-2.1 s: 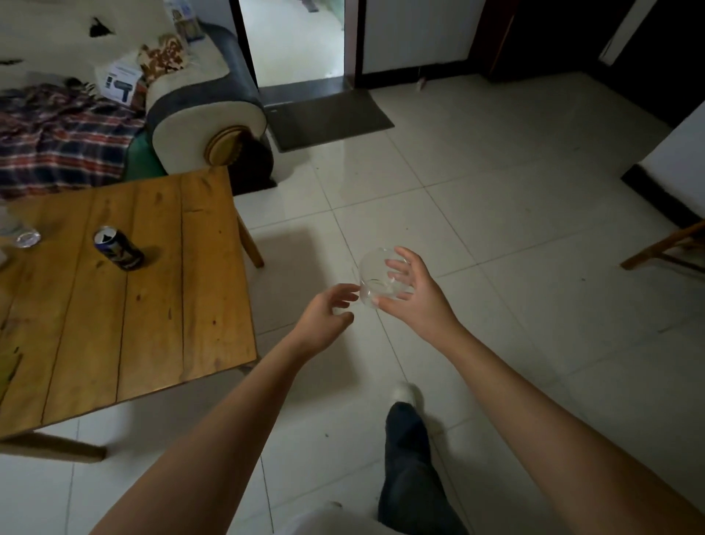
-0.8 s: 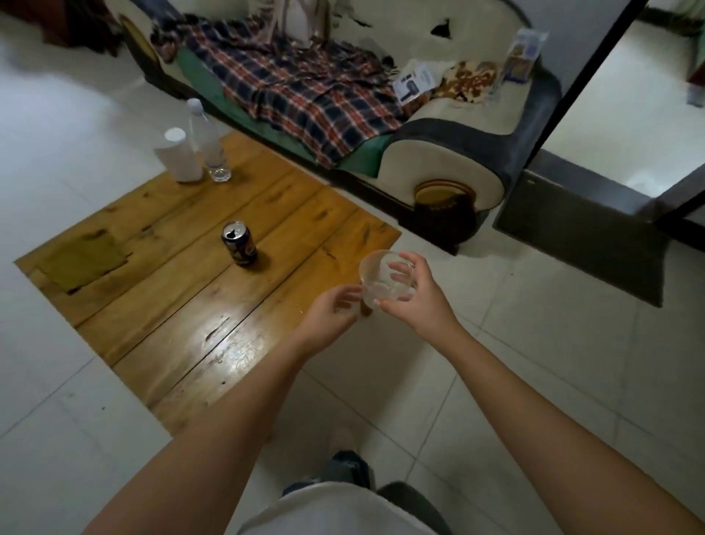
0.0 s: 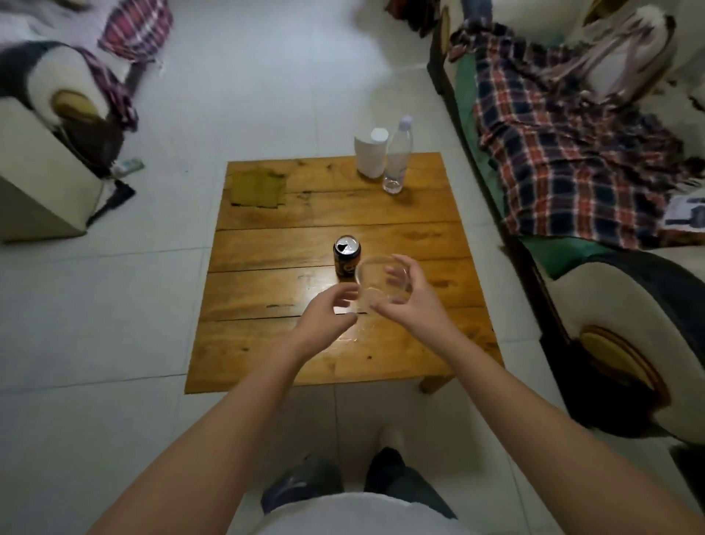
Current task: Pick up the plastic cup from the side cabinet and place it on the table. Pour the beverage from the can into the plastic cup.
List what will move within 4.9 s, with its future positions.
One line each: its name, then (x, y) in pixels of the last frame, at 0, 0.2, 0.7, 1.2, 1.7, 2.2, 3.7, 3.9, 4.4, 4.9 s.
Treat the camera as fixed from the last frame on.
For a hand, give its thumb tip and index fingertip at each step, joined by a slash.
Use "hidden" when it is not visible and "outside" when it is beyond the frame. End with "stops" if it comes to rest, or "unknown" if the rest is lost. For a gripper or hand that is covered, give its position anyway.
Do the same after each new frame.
clear plastic cup: (381, 282) (375, 278) (351, 272) (332, 271) (309, 265) (303, 265) (345, 144) stops
blue Pepsi can: (347, 257) (347, 257) (347, 257) (347, 257) (347, 257) (348, 256) (423, 86) (418, 85) (406, 80) (406, 61)
left hand: (356, 315)/(362, 287) (358, 312)/(357, 285) (355, 294)/(342, 272) (341, 289)/(327, 269) (318, 278)/(306, 265) (313, 278)/(299, 264) (360, 177)/(334, 129) (363, 177)/(332, 116) stops
right hand: (366, 303)/(389, 254) (364, 301)/(377, 250) (345, 293)/(350, 250) (345, 280)/(352, 241) (346, 271)/(359, 245) (336, 269)/(352, 245) (396, 124)/(427, 50) (396, 129)/(422, 49) (397, 121)/(412, 37) (401, 102)/(412, 9)

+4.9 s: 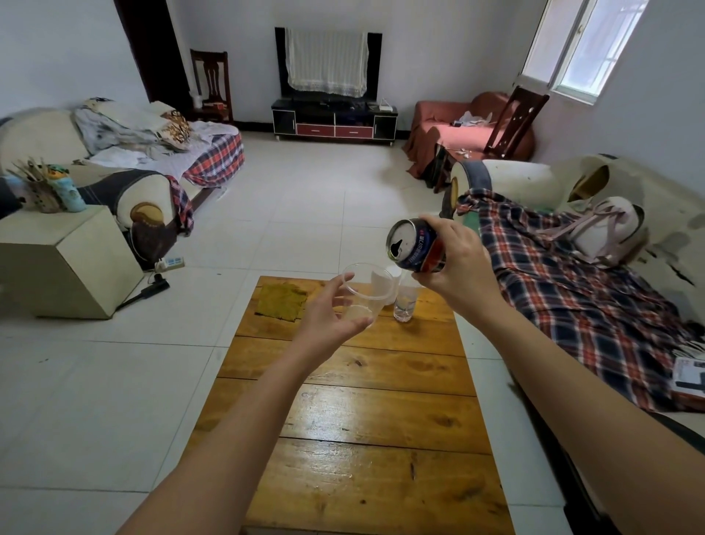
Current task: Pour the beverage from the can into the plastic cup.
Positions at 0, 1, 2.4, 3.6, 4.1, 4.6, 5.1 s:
right hand: (410, 271)/(421, 217) (417, 262)/(420, 211) stops

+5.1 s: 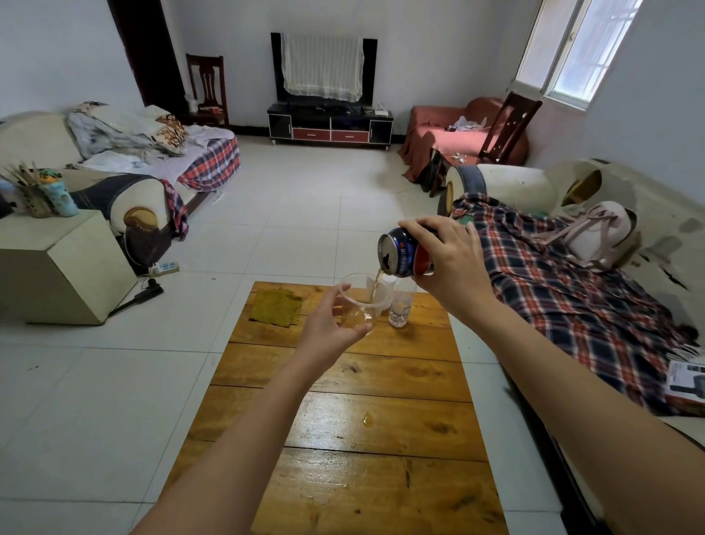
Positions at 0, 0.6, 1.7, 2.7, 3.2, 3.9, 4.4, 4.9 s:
clear plastic cup: (363, 301) (364, 304) (354, 302) (322, 330) (323, 365) (322, 390) stops
blue Pepsi can: (405, 254) (406, 256) (409, 259) (395, 335) (385, 360) (375, 384) (375, 382) (369, 358)
left hand: (375, 327)/(353, 283) (374, 328)/(352, 286) (368, 326)/(347, 284) (339, 346)/(314, 318) (335, 378)/(315, 354) (333, 403)/(317, 383) (331, 404)/(316, 379) (310, 393)/(296, 371)
right hand: (413, 269)/(406, 221) (416, 271)/(405, 225) (406, 281)/(414, 231) (377, 350)/(401, 314) (368, 373)/(394, 343) (359, 395)/(384, 370) (359, 394)/(384, 368) (354, 371)/(377, 341)

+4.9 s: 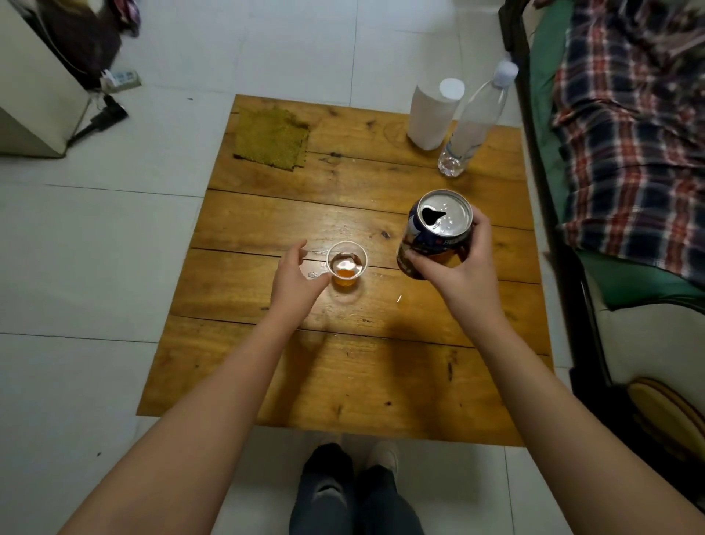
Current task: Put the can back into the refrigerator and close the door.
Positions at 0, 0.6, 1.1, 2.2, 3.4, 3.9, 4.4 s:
blue Pepsi can: (434, 234) (391, 185) (288, 226) hidden hidden hidden hidden
left hand: (329, 273)/(307, 240) (337, 268)/(342, 233) (265, 321)/(267, 278) unknown
right hand: (407, 256)/(450, 205) (341, 229)/(410, 117) (238, 305)/(287, 136) unknown

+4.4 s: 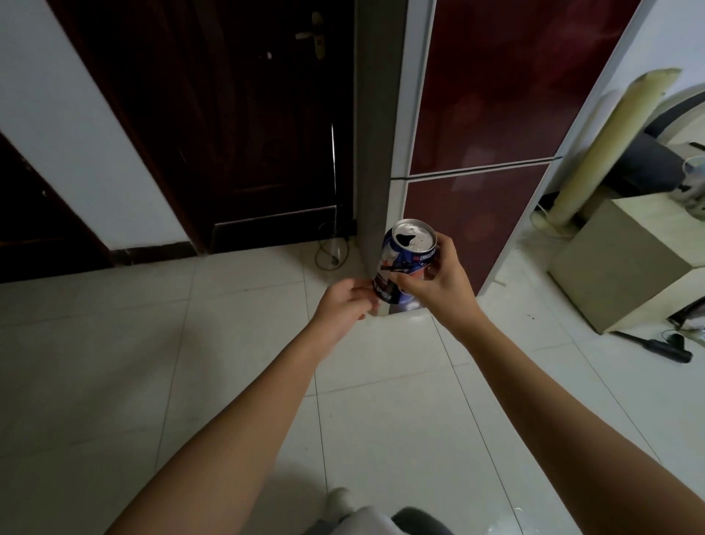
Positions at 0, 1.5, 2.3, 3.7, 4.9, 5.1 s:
blue Pepsi can: (404, 263) (394, 119) (423, 45) (438, 65) (457, 80) (472, 94)
dark red upper refrigerator door: (507, 83) (507, 83) (507, 83) (534, 9) (536, 14) (534, 24)
left hand: (371, 305)/(379, 287) (373, 148)/(382, 134) (396, 81)/(409, 68) (409, 38)/(409, 41) (440, 52)/(440, 53) (451, 55)/(452, 55)
right hand: (387, 277)/(418, 232) (383, 123)/(408, 104) (408, 48)/(443, 25) (425, 64)/(461, 45) (441, 79)/(482, 60) (457, 91)/(504, 72)

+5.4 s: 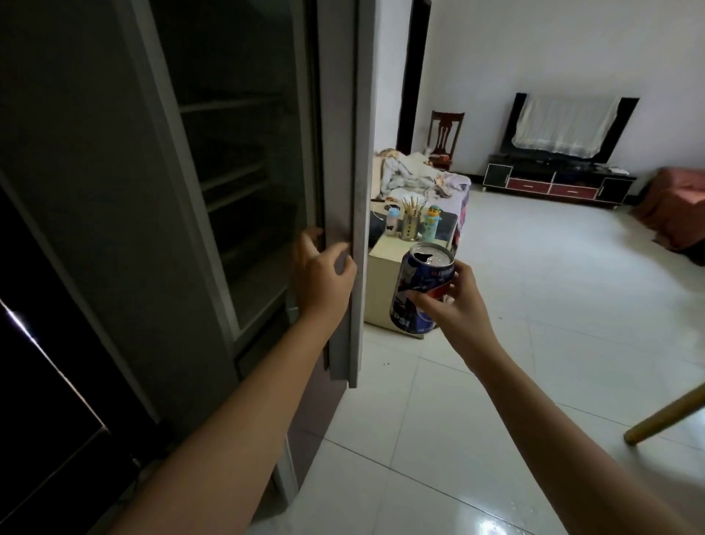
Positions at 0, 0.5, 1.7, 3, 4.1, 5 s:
blue Pepsi can: (421, 289) (472, 304) (506, 290) (397, 273) (392, 289) (394, 290)
dark red upper refrigerator door: (344, 188) (386, 188) (433, 168) (410, 185) stops
left hand: (348, 255)/(342, 242) (394, 247)/(378, 223) (457, 236)/(477, 201) (352, 298)/(372, 274) (359, 301)/(371, 275) (366, 298)/(369, 276)
right hand: (408, 294)/(437, 257) (460, 309)/(486, 273) (489, 291)/(523, 269) (383, 278)/(408, 261) (382, 282)/(408, 274) (420, 262)/(429, 241)

